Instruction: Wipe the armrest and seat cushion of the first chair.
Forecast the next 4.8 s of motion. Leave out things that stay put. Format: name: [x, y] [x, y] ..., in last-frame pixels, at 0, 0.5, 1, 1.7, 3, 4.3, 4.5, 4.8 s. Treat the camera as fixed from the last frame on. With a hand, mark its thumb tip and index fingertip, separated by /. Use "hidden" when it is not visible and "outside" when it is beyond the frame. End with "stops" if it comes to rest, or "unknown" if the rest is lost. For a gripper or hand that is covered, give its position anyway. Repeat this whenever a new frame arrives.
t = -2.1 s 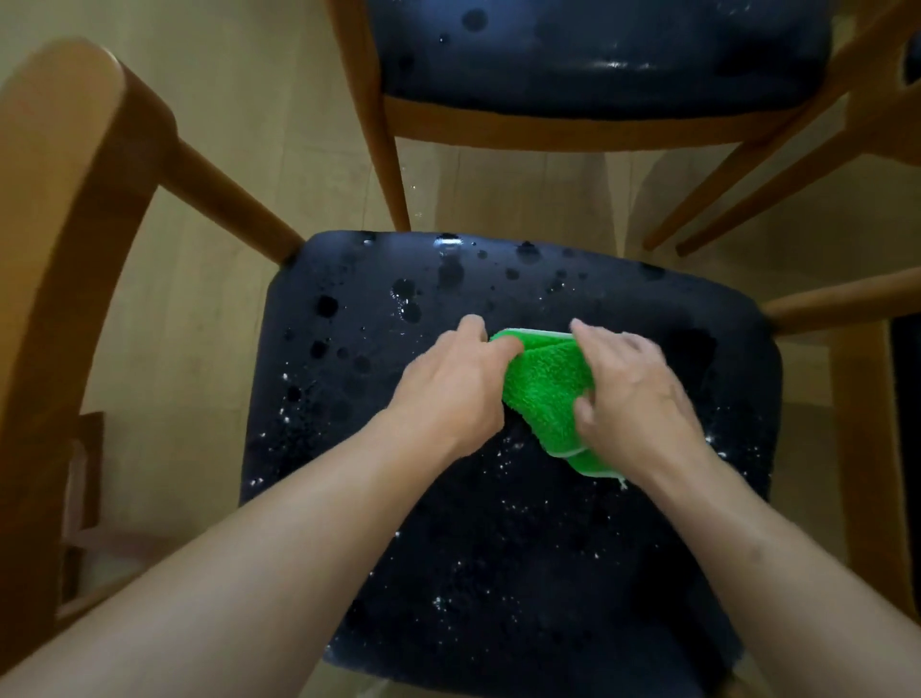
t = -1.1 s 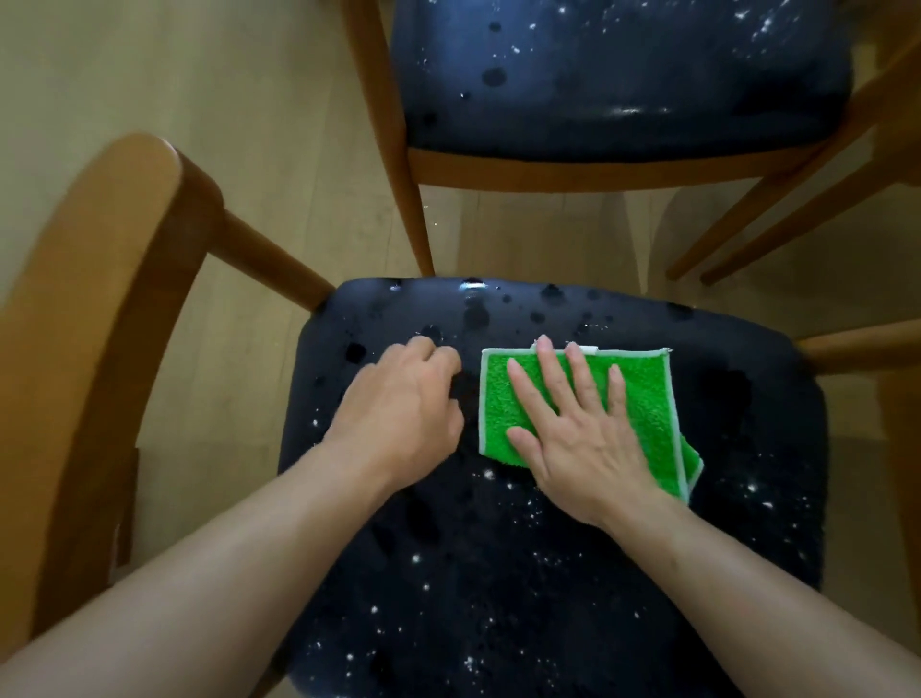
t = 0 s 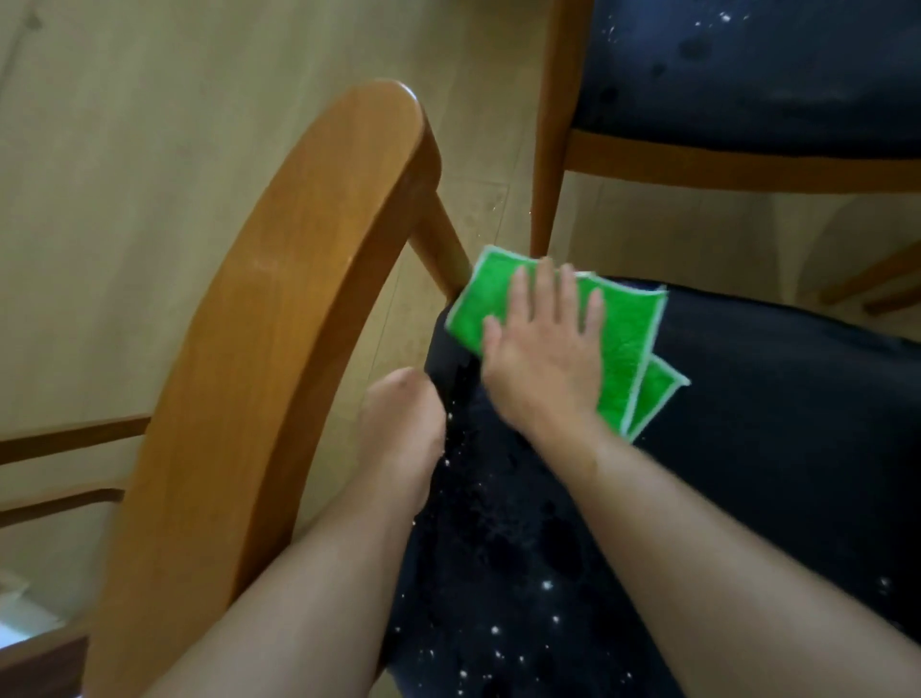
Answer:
green cleaning cloth: [564, 338] [541, 368] [512, 588] [583, 570] [530, 677] [753, 604] outside [850, 508]
left hand: [406, 381]/[430, 386] [387, 359]/[426, 383] [483, 427]/[483, 386] [340, 406]/[292, 252] [318, 661]/[211, 516] outside/[241, 597] [567, 691]/[526, 540] [625, 579]/[601, 464]
right hand: [494, 313]/[526, 261] [478, 364]/[487, 304] [465, 626]/[442, 555] [530, 603]/[509, 527] outside [671, 605]/[694, 528] outside/[668, 622] [803, 504]/[804, 430]

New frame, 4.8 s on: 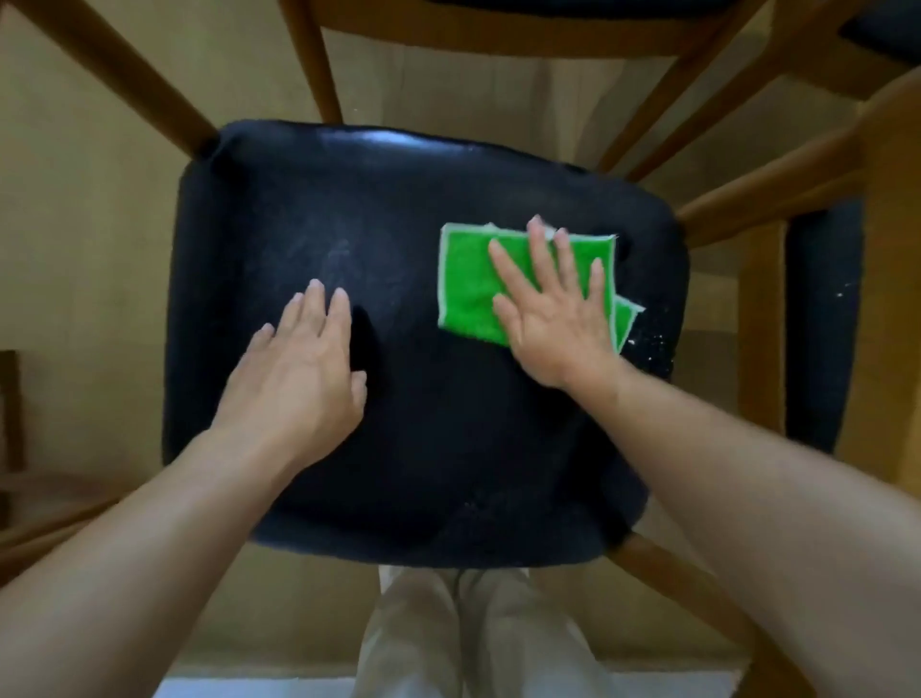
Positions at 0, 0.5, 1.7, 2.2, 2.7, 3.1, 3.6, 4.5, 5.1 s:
green cleaning cloth: [531, 291] [511, 393] [463, 210] [444, 209] [440, 409] [613, 382] [447, 496] [452, 511] [539, 506]
left hand: [362, 364]/[333, 276] [391, 377]/[399, 240] [397, 367]/[373, 227] [281, 315]/[267, 220] [275, 366]/[275, 275] [339, 419]/[341, 327] [329, 449]/[309, 354] [249, 570]/[149, 502] [303, 551]/[235, 479]
right hand: [502, 293]/[502, 239] [482, 403]/[494, 345] [419, 199]/[445, 144] [390, 209]/[401, 154] [431, 454]/[394, 415] [580, 378]/[629, 351] [386, 532]/[443, 470] [466, 575]/[407, 576] [598, 526]/[545, 577]

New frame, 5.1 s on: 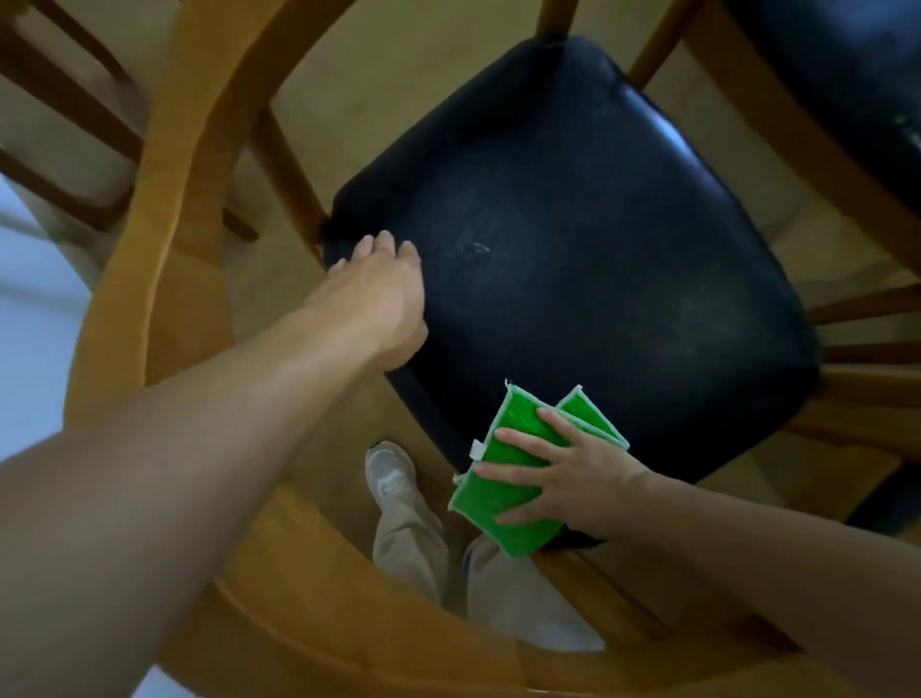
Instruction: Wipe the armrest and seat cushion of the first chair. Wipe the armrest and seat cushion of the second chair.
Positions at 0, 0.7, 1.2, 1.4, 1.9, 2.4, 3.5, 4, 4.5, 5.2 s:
green cleaning cloth: [530, 465] [895, 372] outside outside outside outside outside outside outside outside
left hand: [394, 304]/[400, 223] [895, 419]/outside outside outside outside outside outside unknown
right hand: [558, 520]/[488, 513] outside outside outside outside outside outside outside outside outside

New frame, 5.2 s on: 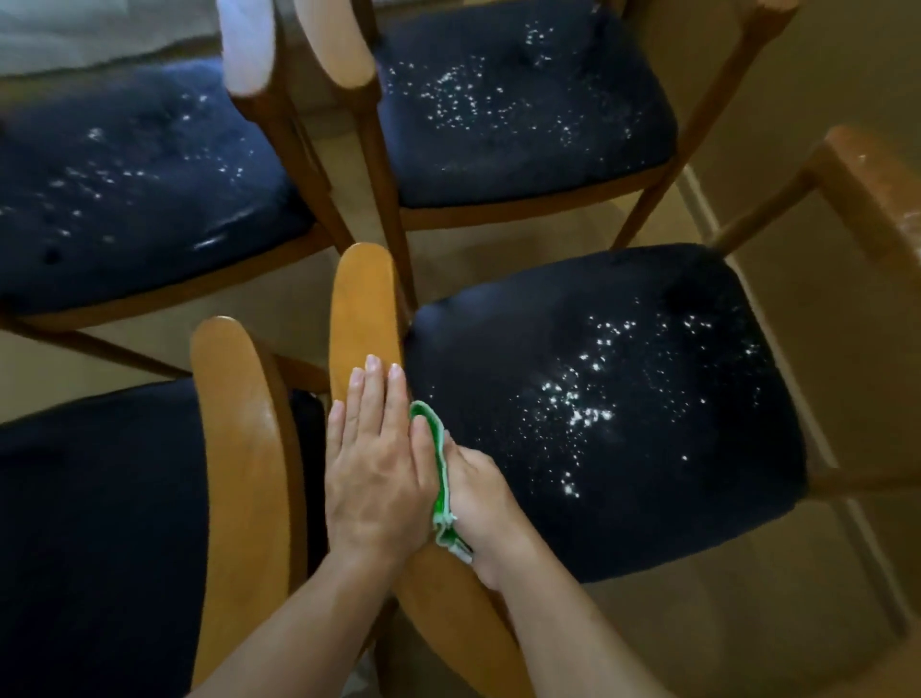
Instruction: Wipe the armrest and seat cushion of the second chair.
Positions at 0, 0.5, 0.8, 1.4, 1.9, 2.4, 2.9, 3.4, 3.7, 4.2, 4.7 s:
green cleaning cloth: [437, 478] [457, 434] [469, 441] [468, 337] [473, 433] [493, 498] [543, 361] [605, 325] [578, 405] [618, 358] [599, 430]
left hand: [417, 415]/[394, 367] [428, 415]/[393, 367] [419, 346]/[381, 297] [400, 328]/[361, 278] [401, 329]/[363, 278] [400, 328]/[363, 275] [404, 326]/[364, 272] [403, 328]/[367, 272] [404, 326]/[363, 272] [513, 382]/[493, 324] [498, 441]/[475, 346]
right hand: [434, 428]/[393, 460] [473, 376]/[427, 403] [483, 371]/[435, 394] [417, 353]/[417, 314] [440, 462]/[419, 425] [475, 554]/[448, 507] [510, 369]/[528, 327] [578, 326]/[595, 289] [546, 414]/[568, 366] [588, 355]/[623, 311] [579, 441]/[593, 388]

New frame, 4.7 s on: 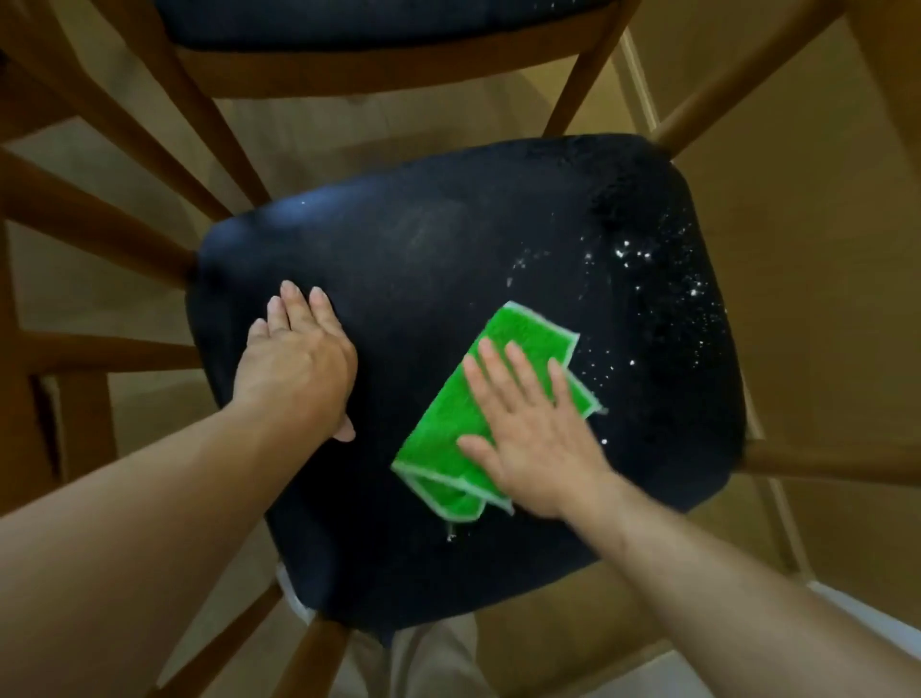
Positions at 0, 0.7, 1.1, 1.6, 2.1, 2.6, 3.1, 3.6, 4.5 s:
green cleaning cloth: [492, 413] [494, 417] [458, 472] [567, 283] [490, 433] [470, 455] [468, 457] [453, 434] [510, 421]
right hand: [464, 429]/[485, 352] [459, 438]/[459, 362] [415, 518]/[431, 428] [520, 287]/[566, 238] [451, 459]/[449, 386] [394, 535]/[454, 421] [490, 527]/[437, 437] [448, 463]/[488, 477] [502, 373]/[538, 409]

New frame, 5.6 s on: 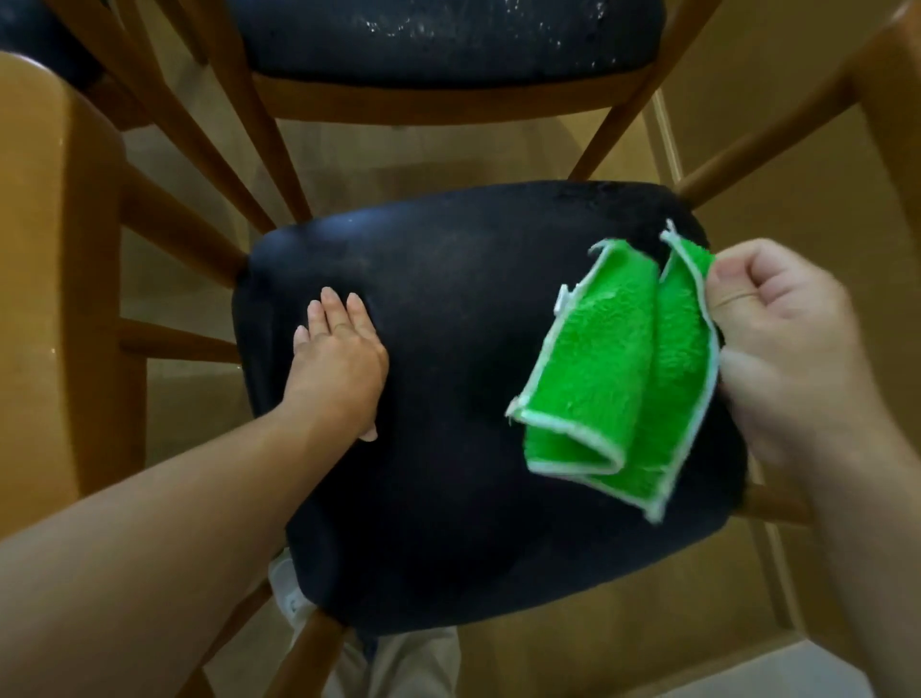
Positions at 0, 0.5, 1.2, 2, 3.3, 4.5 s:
green cleaning cloth: [622, 371] [598, 363] [613, 393] [543, 494] [439, 209] [507, 238]
left hand: [360, 433]/[345, 293] [364, 432]/[345, 293] [370, 429]/[340, 291] [479, 382]/[449, 243] [462, 390]/[444, 301] [341, 357]/[326, 356]
right hand: [711, 254]/[689, 298] [623, 387]/[637, 363] [560, 413]/[598, 366] [484, 512]/[552, 481] [404, 204]/[401, 186] [472, 251]/[494, 197]

